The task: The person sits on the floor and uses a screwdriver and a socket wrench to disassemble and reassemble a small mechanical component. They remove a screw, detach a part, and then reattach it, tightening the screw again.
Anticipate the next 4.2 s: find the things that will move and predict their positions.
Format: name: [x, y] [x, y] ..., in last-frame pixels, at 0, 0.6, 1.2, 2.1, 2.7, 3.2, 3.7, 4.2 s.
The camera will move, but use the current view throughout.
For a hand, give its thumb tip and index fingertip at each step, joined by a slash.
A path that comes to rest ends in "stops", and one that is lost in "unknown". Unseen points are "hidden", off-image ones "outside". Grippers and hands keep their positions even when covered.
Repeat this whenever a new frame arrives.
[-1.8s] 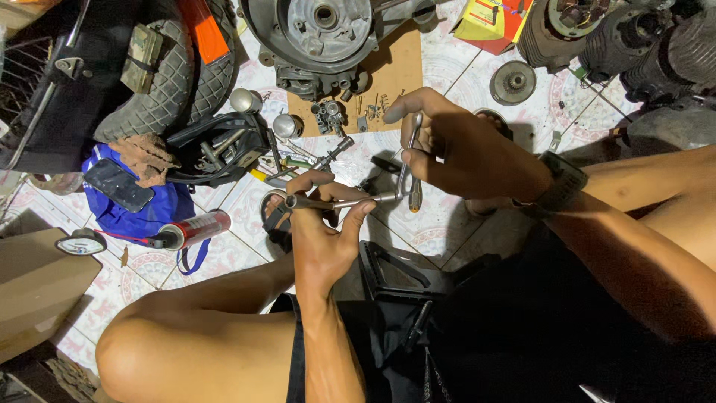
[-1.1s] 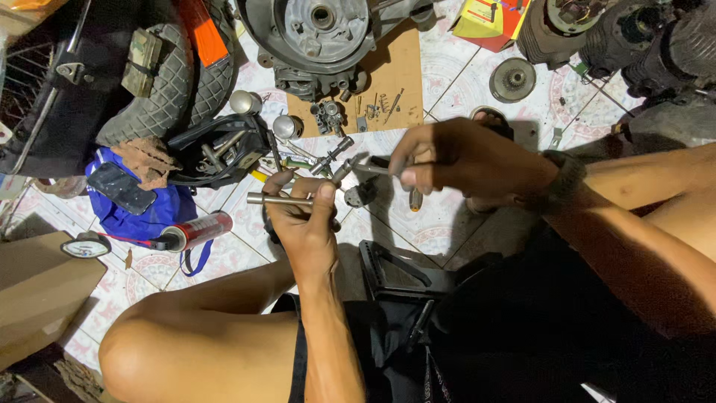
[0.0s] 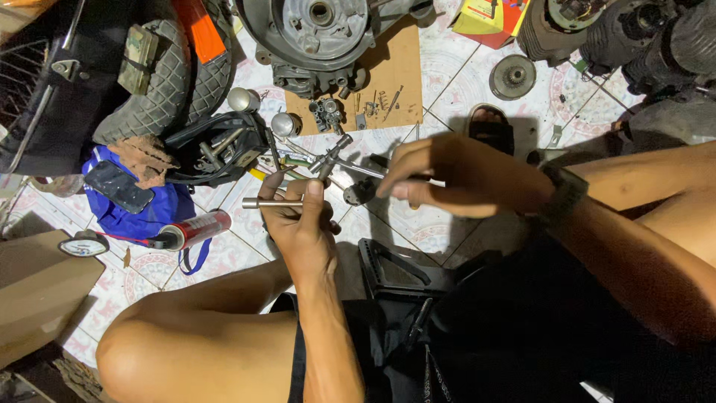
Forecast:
Y-shaped socket wrench: [304, 204] [321, 205] [343, 210] [319, 198] [344, 199] [336, 199] [346, 200] [329, 199]
silver combination spanner: [378, 175] [403, 171] [418, 159] [373, 158] [400, 144] [392, 163] [412, 150] [400, 170]
left hand: [312, 184]/[283, 179] [350, 188]/[309, 175] [383, 209]/[346, 172] [323, 176]/[303, 172] [359, 194]/[336, 163] [356, 177]/[318, 170] [367, 193]/[332, 163] [343, 176]/[308, 171]
right hand: [395, 190]/[380, 199] [397, 187]/[382, 173] [425, 138]/[415, 129] [413, 173]/[397, 156] [418, 117]/[402, 108] [400, 177]/[402, 174] [424, 129]/[415, 121] [428, 196]/[396, 184]

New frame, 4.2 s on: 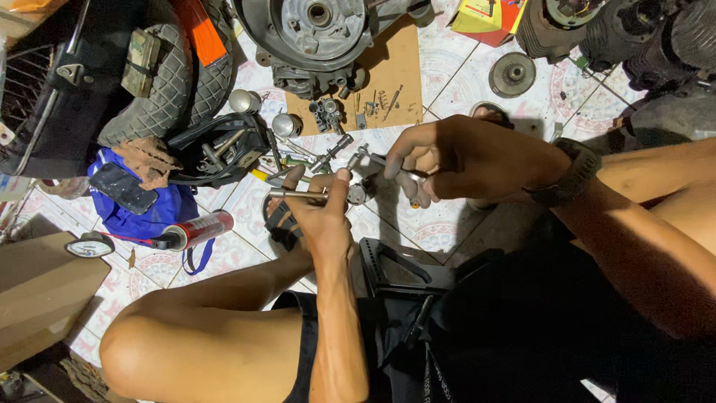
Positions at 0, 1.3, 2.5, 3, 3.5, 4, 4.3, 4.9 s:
Y-shaped socket wrench: [326, 197] [320, 195] [331, 199] [314, 222] [317, 235] [313, 236] [316, 236] [316, 242]
silver combination spanner: [394, 166] [386, 169] [391, 180] [393, 192] [402, 188] [394, 189] [399, 193] [376, 189]
left hand: [339, 174]/[305, 169] [333, 177]/[302, 165] [352, 184]/[310, 163] [320, 199]/[283, 184] [329, 216]/[292, 194] [324, 217]/[288, 197] [326, 219]/[291, 197] [323, 224]/[290, 206]
right hand: [421, 191]/[390, 180] [402, 179]/[396, 186] [414, 184]/[370, 184] [422, 205]/[399, 217] [438, 186]/[417, 160] [427, 188]/[405, 162] [431, 193]/[414, 176] [403, 179]/[393, 169]

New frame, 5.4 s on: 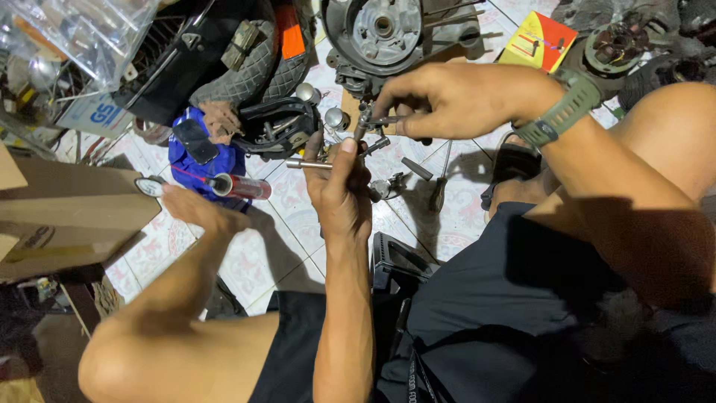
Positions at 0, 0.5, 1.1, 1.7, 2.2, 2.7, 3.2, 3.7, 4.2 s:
Y-shaped socket wrench: [336, 167] [340, 180] [340, 181] [344, 179] [347, 183] [340, 190] [336, 183] [339, 174] [353, 158]
silver combination spanner: [393, 119] [395, 141] [398, 142] [403, 141] [410, 141] [405, 143] [407, 135] [410, 128] [431, 123]
left hand: [349, 145]/[321, 135] [358, 158]/[325, 147] [359, 160]/[326, 149] [365, 159]/[330, 147] [365, 159]/[330, 150] [362, 165]/[313, 155] [363, 157]/[309, 145] [368, 153]/[316, 137] [385, 142]/[338, 121]
right hand: [393, 131]/[378, 120] [400, 146]/[391, 150] [402, 146]/[392, 154] [404, 148]/[385, 151] [401, 147]/[376, 140] [394, 145]/[370, 142] [401, 136]/[376, 128] [407, 131]/[391, 126] [422, 125]/[406, 120]

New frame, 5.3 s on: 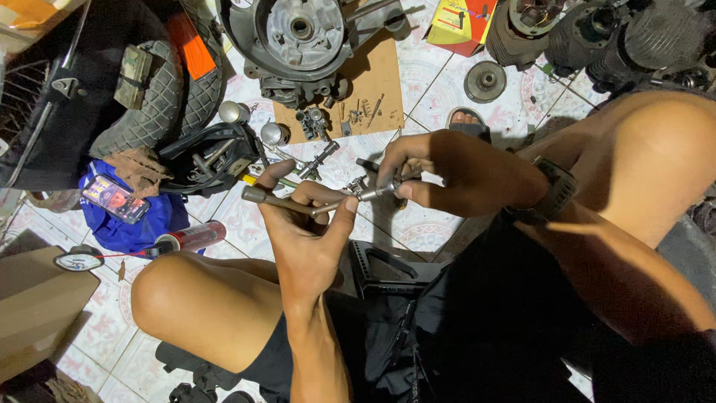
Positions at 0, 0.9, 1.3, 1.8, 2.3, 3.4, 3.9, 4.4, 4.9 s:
Y-shaped socket wrench: [312, 212] [304, 193] [294, 189] [292, 186] [294, 192] [294, 187] [298, 189] [315, 177] [300, 176]
silver combination spanner: [409, 177] [355, 129] [369, 140] [384, 153] [389, 179] [386, 152] [385, 179] [367, 140] [386, 139]
left hand: [354, 202]/[294, 169] [335, 177]/[284, 157] [326, 164]/[256, 157] [325, 176]/[269, 145] [340, 189]/[285, 152] [321, 175]/[266, 146] [340, 190]/[284, 150] [343, 160]/[288, 150] [326, 162]/[270, 134]
right hand: [401, 188]/[380, 184] [384, 154]/[369, 152] [367, 153]/[348, 125] [379, 165]/[351, 159] [387, 190]/[374, 180] [367, 166]/[351, 162] [396, 188]/[389, 179] [395, 156]/[380, 147] [373, 154]/[357, 147]

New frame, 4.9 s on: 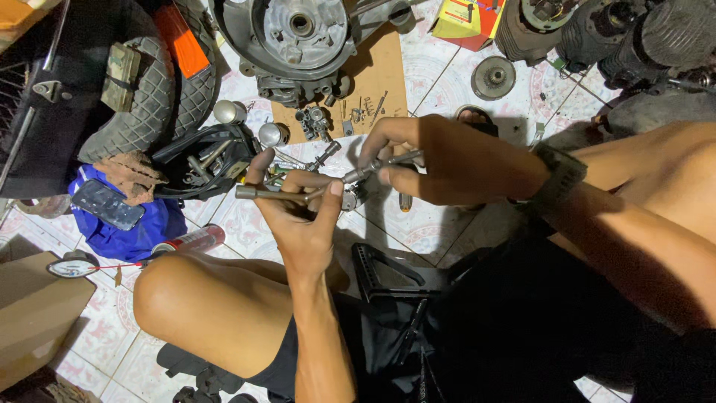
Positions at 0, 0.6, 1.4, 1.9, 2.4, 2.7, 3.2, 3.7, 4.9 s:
Y-shaped socket wrench: [307, 198] [312, 209] [308, 203] [304, 205] [326, 202] [323, 202] stops
silver combination spanner: [401, 158] [396, 158] [389, 158] [393, 179] [383, 166] [378, 159] [403, 157] hidden [383, 156]
left hand: [335, 183]/[273, 152] [349, 201]/[336, 196] [327, 186]/[272, 164] [343, 197]/[280, 159] [357, 191]/[323, 170] [351, 182]/[296, 169] [341, 187]/[288, 157] [351, 197]/[339, 201] [338, 187]/[292, 162]
right hand: [387, 175]/[368, 167] [395, 166]/[399, 185] [369, 168]/[350, 163] [393, 192]/[392, 184] [392, 168]/[391, 167] [396, 161]/[396, 169] [391, 176]/[381, 162] [383, 167]/[391, 176] [378, 178]/[364, 158]

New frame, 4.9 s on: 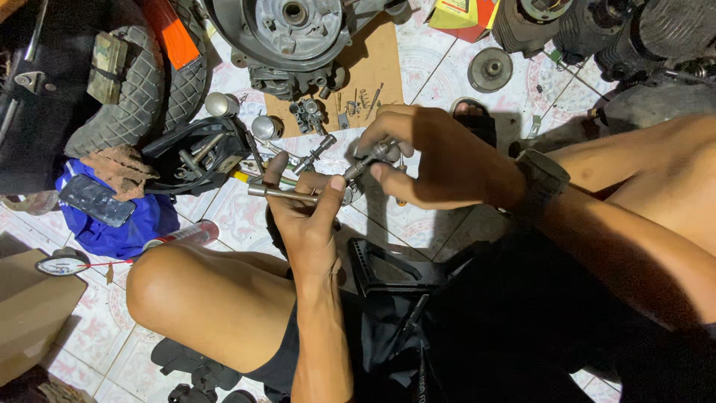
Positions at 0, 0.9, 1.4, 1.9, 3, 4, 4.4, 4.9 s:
Y-shaped socket wrench: [314, 199] [308, 200] [309, 200] [307, 201] [307, 200] [342, 220] [344, 214] [342, 201]
silver combination spanner: [381, 150] [394, 152] [400, 145] [402, 142] [412, 136] [403, 151] [404, 148] [393, 143]
left hand: [335, 182]/[288, 157] [334, 179]/[274, 159] [337, 180]/[275, 158] [335, 180]/[273, 159] [333, 178]/[274, 160] [366, 180]/[360, 158] [361, 175]/[356, 162] [338, 156]/[354, 193]
right hand: [376, 173]/[362, 152] [379, 161]/[375, 152] [378, 160]/[382, 154] [368, 156]/[381, 157] [374, 161]/[377, 146] [381, 168]/[379, 171] [373, 161]/[380, 173] [363, 159]/[366, 159]

